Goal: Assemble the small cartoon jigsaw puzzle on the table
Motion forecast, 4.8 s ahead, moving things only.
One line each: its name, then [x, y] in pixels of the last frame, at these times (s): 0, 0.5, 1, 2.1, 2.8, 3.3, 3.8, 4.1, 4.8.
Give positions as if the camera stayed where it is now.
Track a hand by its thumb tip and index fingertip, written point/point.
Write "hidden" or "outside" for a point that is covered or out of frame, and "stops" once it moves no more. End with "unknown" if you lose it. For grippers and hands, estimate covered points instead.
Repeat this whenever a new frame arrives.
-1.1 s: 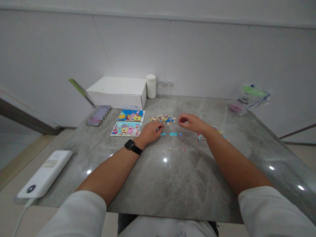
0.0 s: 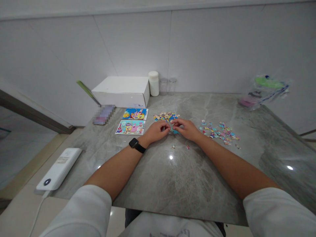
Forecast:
turquoise puzzle piece: [171, 126] [171, 128] [171, 129] [169, 132] stops
right hand: [174, 128]/[170, 124] [172, 131]/[172, 130] [173, 130]/[171, 129] [172, 133]/[170, 134] [172, 134]/[170, 134] [175, 134]/[173, 132] [175, 134]/[172, 132] [174, 134]/[173, 135] [177, 130]/[174, 130]

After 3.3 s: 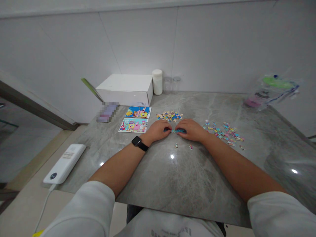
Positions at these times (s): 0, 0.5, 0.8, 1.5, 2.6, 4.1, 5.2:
left hand: [170, 131]/[171, 131] [170, 131]/[171, 131] [170, 131]/[171, 131] [168, 125]/[168, 126] stops

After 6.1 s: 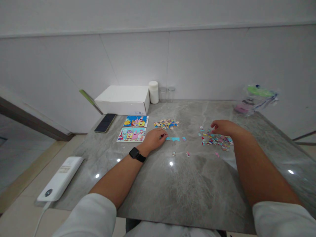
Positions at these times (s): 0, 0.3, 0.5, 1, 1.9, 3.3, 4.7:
right hand: [212, 132]/[211, 129] [214, 136]/[212, 135] [215, 136]/[213, 136] [214, 137]/[214, 136] [217, 133]/[215, 133] [224, 135]/[221, 134] [220, 132]/[217, 130]

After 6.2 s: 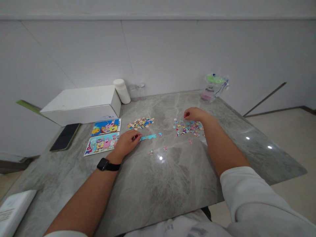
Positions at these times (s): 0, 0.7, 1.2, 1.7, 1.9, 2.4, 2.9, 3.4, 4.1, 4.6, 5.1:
dark blue and white puzzle piece: hidden hidden hidden [184, 130] [184, 131] [181, 127] [153, 142] [145, 149] [146, 153] [135, 154] [136, 155]
left hand: [141, 136]/[141, 138] [140, 136]/[141, 138] [141, 137]/[141, 138] [141, 136]/[141, 138] [141, 136]/[141, 137] [140, 134]/[141, 136] [151, 144]/[150, 143] [144, 150]/[142, 149] [145, 156]/[145, 153] [134, 156]/[134, 154] [135, 158]/[136, 155]
right hand: [187, 119]/[185, 119] [183, 121]/[182, 121] [190, 118]/[188, 116] [186, 131]/[184, 130] [186, 133]/[184, 132] [181, 128]/[179, 127] [153, 144]/[153, 137] [148, 153]/[146, 148] [147, 156]/[147, 151] [153, 150]/[152, 149] [153, 155]/[151, 152]

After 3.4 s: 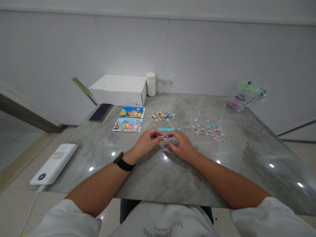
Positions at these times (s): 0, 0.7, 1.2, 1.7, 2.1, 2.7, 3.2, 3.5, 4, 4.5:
dark blue and white puzzle piece: [165, 138] [165, 141] [154, 141] stops
magenta patterned puzzle piece: hidden hidden hidden hidden hidden hidden hidden [204, 130] [203, 131] [192, 118]
left hand: [165, 137]/[163, 137] [164, 144]/[164, 141] [153, 142]/[153, 140] [153, 144]/[154, 142] [155, 144]/[155, 143] [160, 136]/[159, 138] [157, 133]/[159, 136] [157, 133]/[158, 135] [154, 130]/[156, 132] [157, 133]/[158, 134]
right hand: [167, 142]/[166, 137] [166, 144]/[166, 140] [171, 142]/[169, 141] [169, 145]/[168, 143] [170, 142]/[169, 140] [210, 110]/[208, 109] [210, 129]/[207, 128] [207, 133]/[204, 132] [204, 135]/[203, 133] [192, 119]/[192, 117]

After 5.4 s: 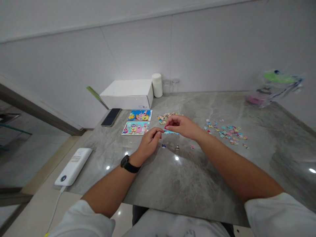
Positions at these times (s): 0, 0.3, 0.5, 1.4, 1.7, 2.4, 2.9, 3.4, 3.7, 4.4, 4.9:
magenta patterned puzzle piece: [165, 128] [164, 131] [164, 133] [163, 140] [164, 141] stops
left hand: [160, 132]/[163, 134] [162, 133]/[162, 135] [163, 135]/[163, 137] [163, 147]/[160, 145] [162, 147]/[161, 145] [163, 147]/[161, 145] [163, 148]/[163, 145] [165, 143]/[166, 144] [163, 138]/[163, 139] [156, 129]/[153, 125] [154, 128]/[153, 124]
right hand: [164, 129]/[167, 127] [163, 132]/[164, 131] [164, 133]/[164, 133] [166, 142]/[164, 142] [166, 141]/[163, 142] [166, 141]/[164, 141] [173, 127]/[170, 125] [217, 128]/[215, 128] [213, 133]/[211, 132] [216, 137]/[213, 135] [217, 142]/[215, 141]

